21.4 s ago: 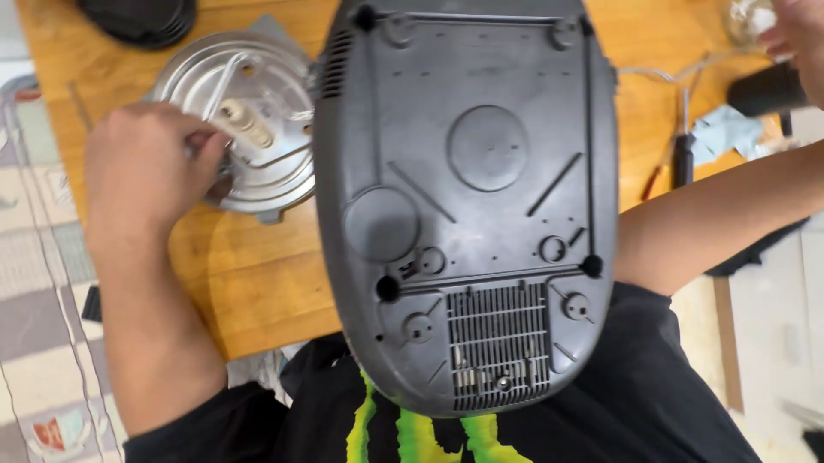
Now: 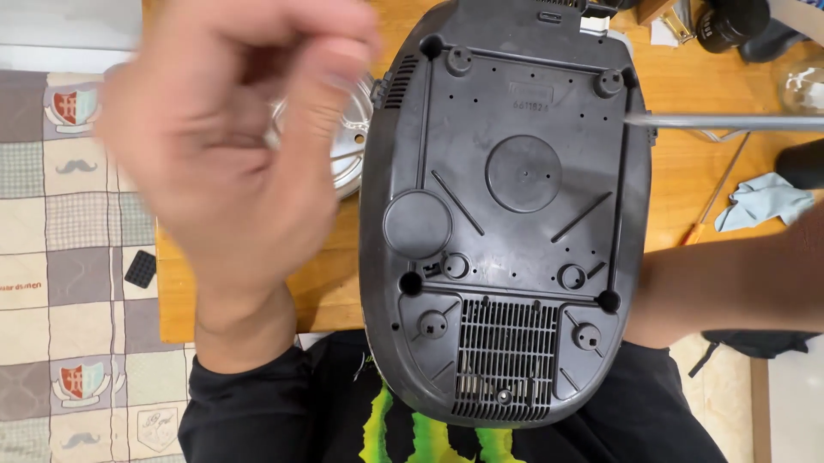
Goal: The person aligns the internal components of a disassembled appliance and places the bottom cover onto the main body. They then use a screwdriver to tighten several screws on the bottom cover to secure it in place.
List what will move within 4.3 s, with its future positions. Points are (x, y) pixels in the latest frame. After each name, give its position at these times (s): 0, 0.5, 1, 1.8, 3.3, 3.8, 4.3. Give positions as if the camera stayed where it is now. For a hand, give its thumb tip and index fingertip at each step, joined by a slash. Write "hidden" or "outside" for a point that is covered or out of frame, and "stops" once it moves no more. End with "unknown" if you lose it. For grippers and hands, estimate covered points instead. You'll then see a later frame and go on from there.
black-handled screwdriver: hidden (693, 112) (691, 108) (688, 103) hidden hidden (738, 48)
small metal screw: hidden (479, 94) (488, 109) (501, 132) hidden hidden hidden
left hand: (365, 43)/(358, 50) (472, 100)/(476, 83) (478, 111)/(499, 89) (491, 124)/(504, 113) (512, 144)/(502, 80) (516, 146)/(508, 84) (521, 151)/(522, 137)

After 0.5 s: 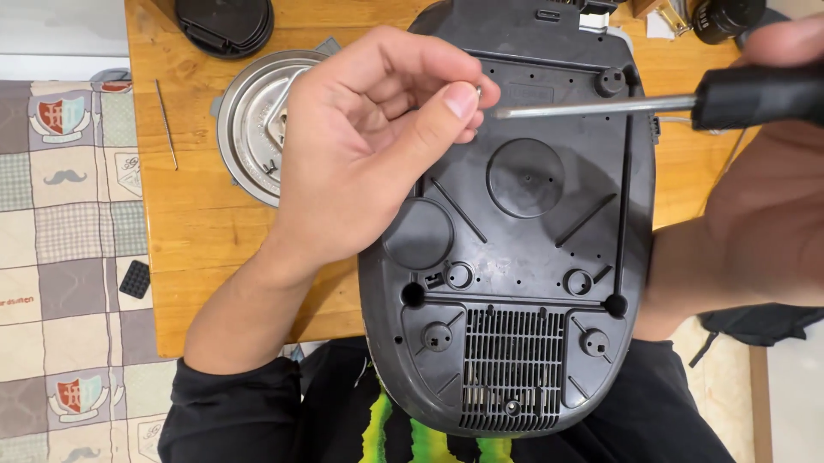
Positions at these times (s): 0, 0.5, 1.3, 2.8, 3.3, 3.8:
black-handled screwdriver: (698, 102) (695, 98) (690, 93) hidden hidden (735, 35)
small metal screw: (478, 91) (487, 106) (500, 129) hidden hidden hidden
left hand: (470, 97)/(475, 79) (478, 109)/(498, 84) (491, 122)/(504, 110) (514, 141)/(501, 75) (517, 144)/(507, 79) (523, 149)/(523, 134)

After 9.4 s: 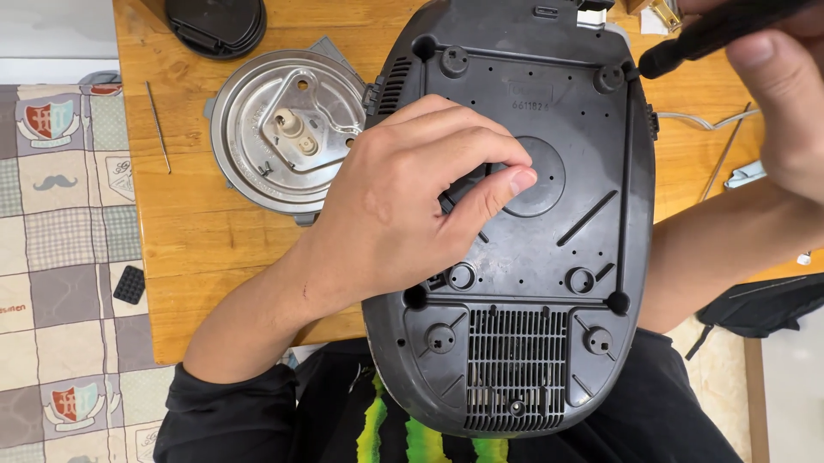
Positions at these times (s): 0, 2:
black-handled screwdriver: (702, 39) (685, 28)
right hand: (744, 23)/(693, 5) (711, 17)/outside

